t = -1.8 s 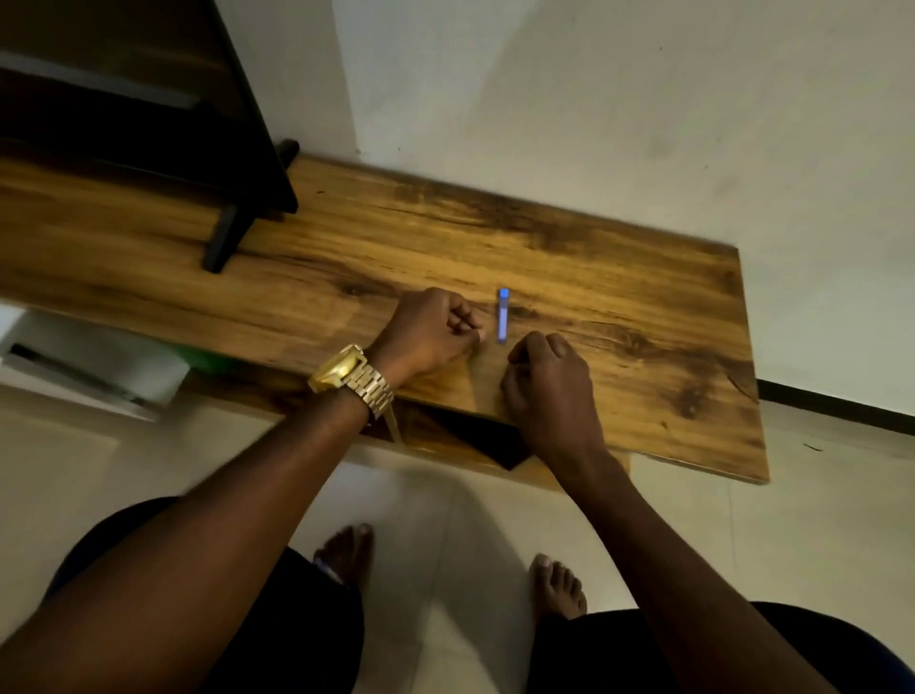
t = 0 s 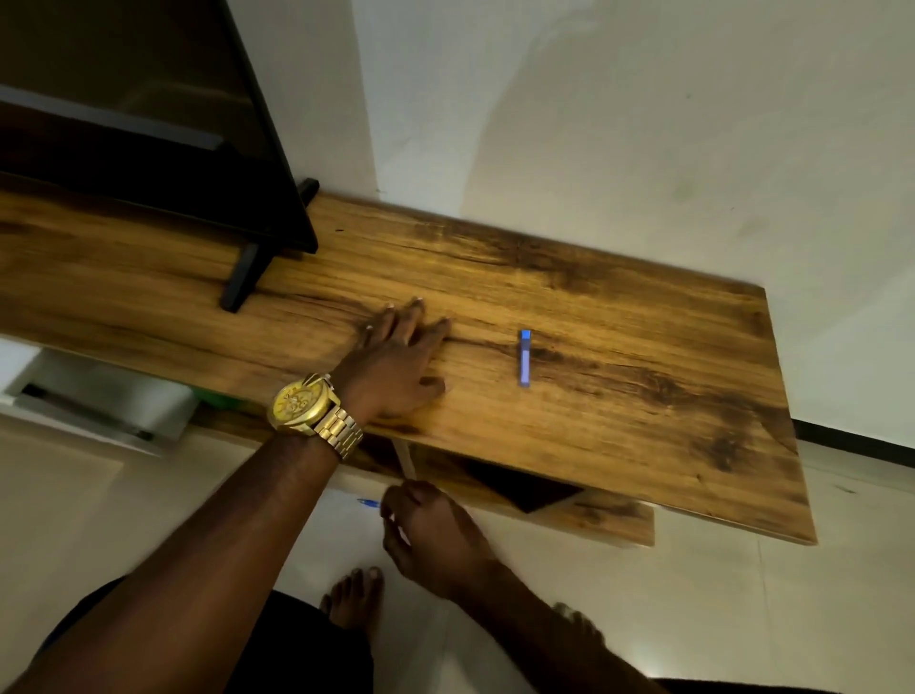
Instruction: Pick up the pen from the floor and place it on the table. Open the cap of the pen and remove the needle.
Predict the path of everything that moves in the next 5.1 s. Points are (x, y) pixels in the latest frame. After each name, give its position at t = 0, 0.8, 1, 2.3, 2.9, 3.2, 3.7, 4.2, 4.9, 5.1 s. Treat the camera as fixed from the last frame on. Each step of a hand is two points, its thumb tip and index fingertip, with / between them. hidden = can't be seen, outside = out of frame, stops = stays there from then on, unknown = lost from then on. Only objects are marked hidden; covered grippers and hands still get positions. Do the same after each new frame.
blue mechanical pen: (383, 508) (378, 508) (377, 508) (567, 384) (595, 366) (597, 370) (570, 387) (573, 378) (602, 383) (598, 379)
small clear pen cap: hidden hidden hidden (560, 321) hidden hidden hidden (473, 343) hidden hidden
tiny white eraser plug: hidden hidden hidden hidden (598, 302) (599, 307) (556, 324) hidden hidden hidden

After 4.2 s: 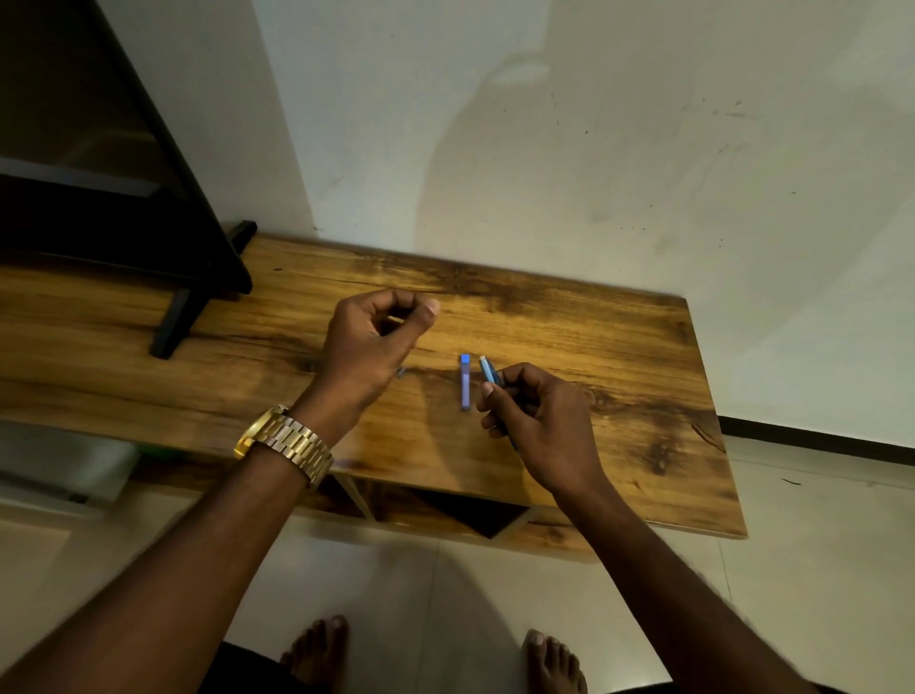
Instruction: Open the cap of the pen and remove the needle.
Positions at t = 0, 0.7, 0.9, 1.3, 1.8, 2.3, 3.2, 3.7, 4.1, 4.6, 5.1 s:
blue mechanical pen: (499, 398) (532, 400) (530, 397) (518, 395) (519, 405) stops
translucent purple lead case: (465, 385) (465, 385) (465, 385) (465, 385) (460, 380) (515, 370) (518, 366) (531, 363) (497, 363) (481, 367) (518, 339)
small blue case cap: (465, 359) (465, 359) (465, 359) (465, 359) (467, 362) (525, 341) (470, 386) (445, 406) hidden hidden hidden
left hand: (431, 308)/(433, 310) (437, 351)/(427, 347) (444, 358)/(431, 358) (482, 392)/(449, 388) (463, 387)/(443, 391) (496, 370)/(490, 367) (448, 343)/(444, 348) (448, 374)/(437, 383) (374, 321)/(471, 313) (379, 324)/(480, 305) (383, 324)/(485, 305)
right hand: (491, 384)/(486, 382) (529, 371)/(537, 369) (525, 369)/(539, 373) (520, 366)/(533, 378) (562, 348)/(549, 360) (509, 362)/(496, 371) (512, 366)/(502, 379) (529, 355)/(514, 355) (500, 367)/(499, 366) (486, 357)/(476, 371) (530, 333)/(515, 336)

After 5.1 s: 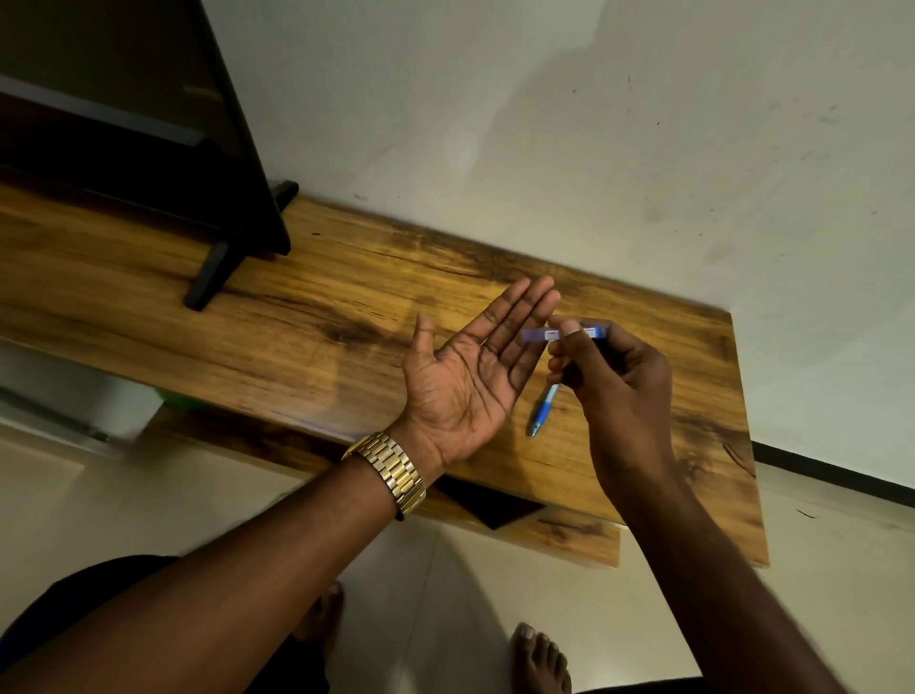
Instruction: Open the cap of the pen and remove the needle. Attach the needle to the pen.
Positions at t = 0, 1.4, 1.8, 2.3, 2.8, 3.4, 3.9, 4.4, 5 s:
blue mechanical pen: (549, 396) (549, 396) (549, 396) (549, 396) (549, 396) (545, 374) (536, 375) (533, 376) (527, 379)
translucent purple lead case: (563, 333) hidden hidden hidden hidden hidden (622, 416) stops
thin pencil lead: (479, 384) (486, 382) (513, 360) (548, 330) (525, 333) (503, 314) (484, 297) (492, 302) (518, 312)
left hand: (422, 301)/(528, 294) (426, 294)/(537, 316) (453, 301)/(559, 340) (534, 358)/(542, 349) (516, 340)/(514, 339) (482, 307)/(488, 309) (486, 307)/(495, 308) (492, 312)/(493, 310) (508, 331)/(508, 324)
right hand: (577, 329)/(559, 330) (531, 377)/(525, 358) (525, 398)/(516, 379) (553, 348)/(545, 355) (566, 352)/(567, 353) (541, 366)/(542, 356) (529, 375)/(519, 364) (526, 375)/(515, 360) (528, 369)/(511, 359)

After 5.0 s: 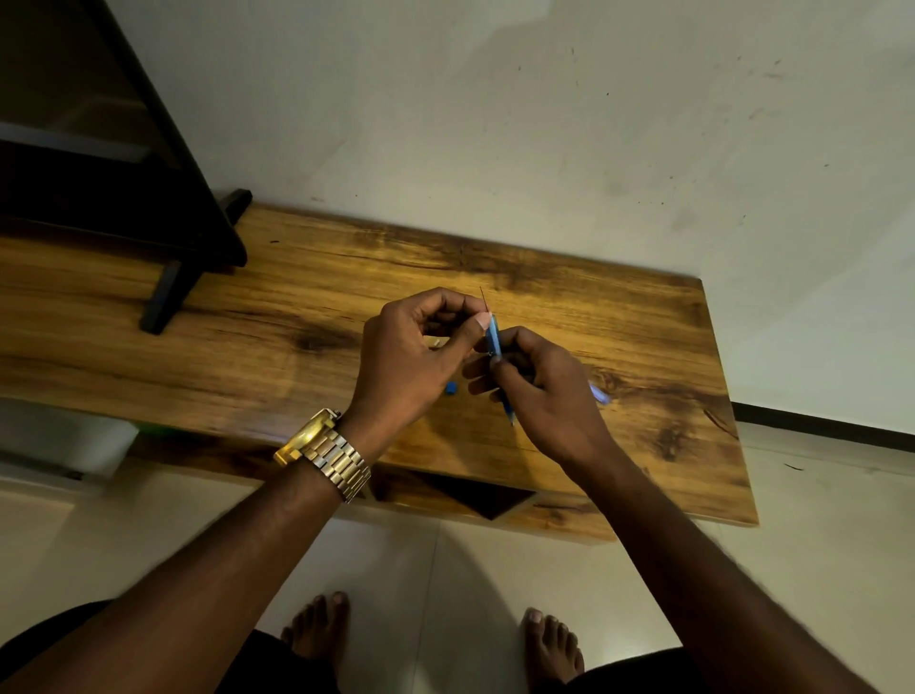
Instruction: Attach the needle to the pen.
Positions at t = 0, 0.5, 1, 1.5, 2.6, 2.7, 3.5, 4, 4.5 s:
blue mechanical pen: (500, 368) (497, 366) (534, 343) (530, 345) (508, 362) (508, 362) (510, 371) (506, 371) (502, 358)
tiny white eraser plug: (437, 343) (437, 343) (437, 343) hidden (473, 324) (473, 326) (464, 350) (471, 341) (479, 317)
left hand: (477, 321)/(476, 314) (484, 332)/(481, 305) (404, 354)/(405, 335) (445, 336)/(434, 332) (463, 331)/(466, 321) (463, 331)/(466, 322) (455, 350)/(457, 339) (463, 345)/(468, 323) (416, 318)/(412, 284)
right hand: (502, 357)/(484, 349) (498, 359)/(482, 347) (535, 331)/(520, 319) (528, 334)/(514, 322) (497, 354)/(483, 353) (499, 356)/(485, 351) (495, 369)/(482, 353) (494, 365)/(480, 358) (501, 352)/(481, 345)

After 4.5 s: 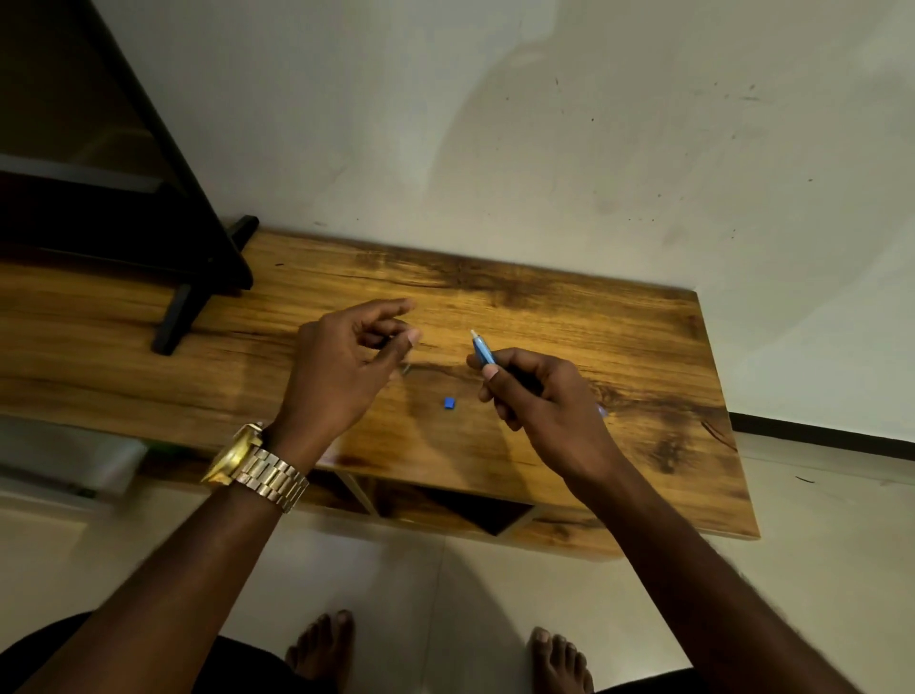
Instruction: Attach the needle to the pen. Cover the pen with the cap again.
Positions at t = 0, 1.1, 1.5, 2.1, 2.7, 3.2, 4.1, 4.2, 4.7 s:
blue mechanical pen: (495, 373) (490, 375) (477, 374) (495, 384) (549, 353) (498, 386) stops
translucent purple lead case: (600, 411) (600, 411) (600, 411) (600, 411) (600, 411) (600, 411) (574, 395) (572, 385) (469, 354)
small blue case cap: (449, 403) (449, 403) (449, 403) (449, 403) (449, 402) (449, 401) (446, 368) (446, 362) (445, 340)
small clear pen cap: (405, 369) (436, 344) (451, 332) (464, 349) (537, 309) (489, 337) (484, 342) stops
left hand: (412, 336)/(409, 303) (433, 324)/(436, 309) (441, 332)/(448, 320) (457, 351)/(462, 340) (450, 411)/(451, 382) (455, 406)/(458, 373) (437, 364)/(435, 357) (429, 342)/(428, 337) (436, 342)/(442, 336)
right hand: (495, 368)/(476, 361) (493, 376)/(479, 362) (482, 373)/(468, 363) (490, 376)/(477, 364) (554, 347)/(536, 336) (495, 371)/(503, 365) (581, 403)/(586, 395) (570, 384)/(581, 382) (492, 367)/(490, 356)

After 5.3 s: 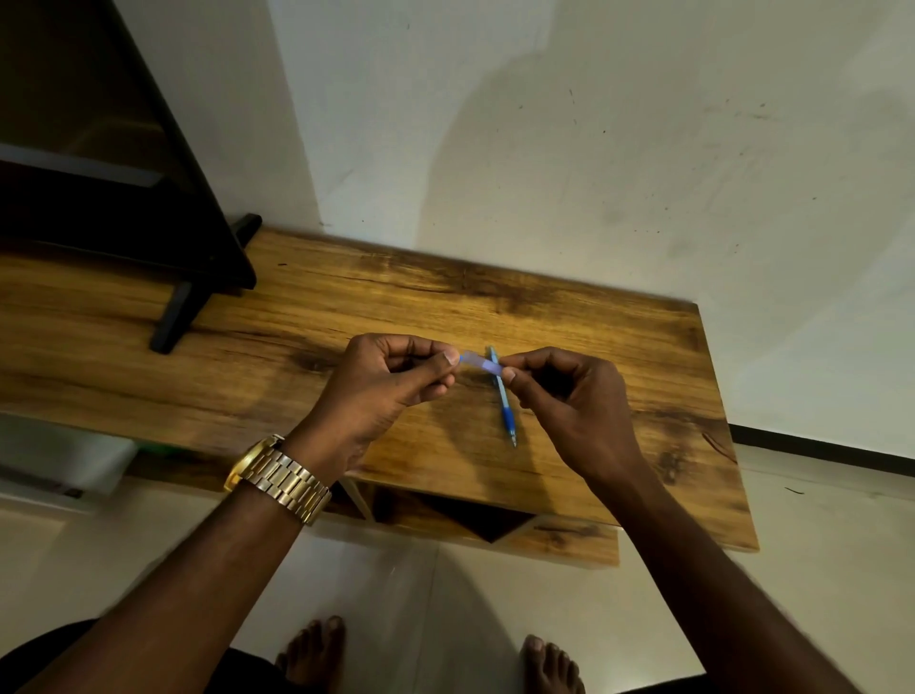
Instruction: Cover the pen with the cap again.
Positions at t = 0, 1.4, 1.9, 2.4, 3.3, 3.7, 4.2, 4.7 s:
left hand: (452, 359)/(456, 353) (450, 351)/(453, 346) (458, 357)/(459, 343) (441, 335)/(443, 326) (454, 347)/(455, 342) (454, 345)/(456, 338) (457, 359)/(460, 351) (451, 347)/(451, 341)

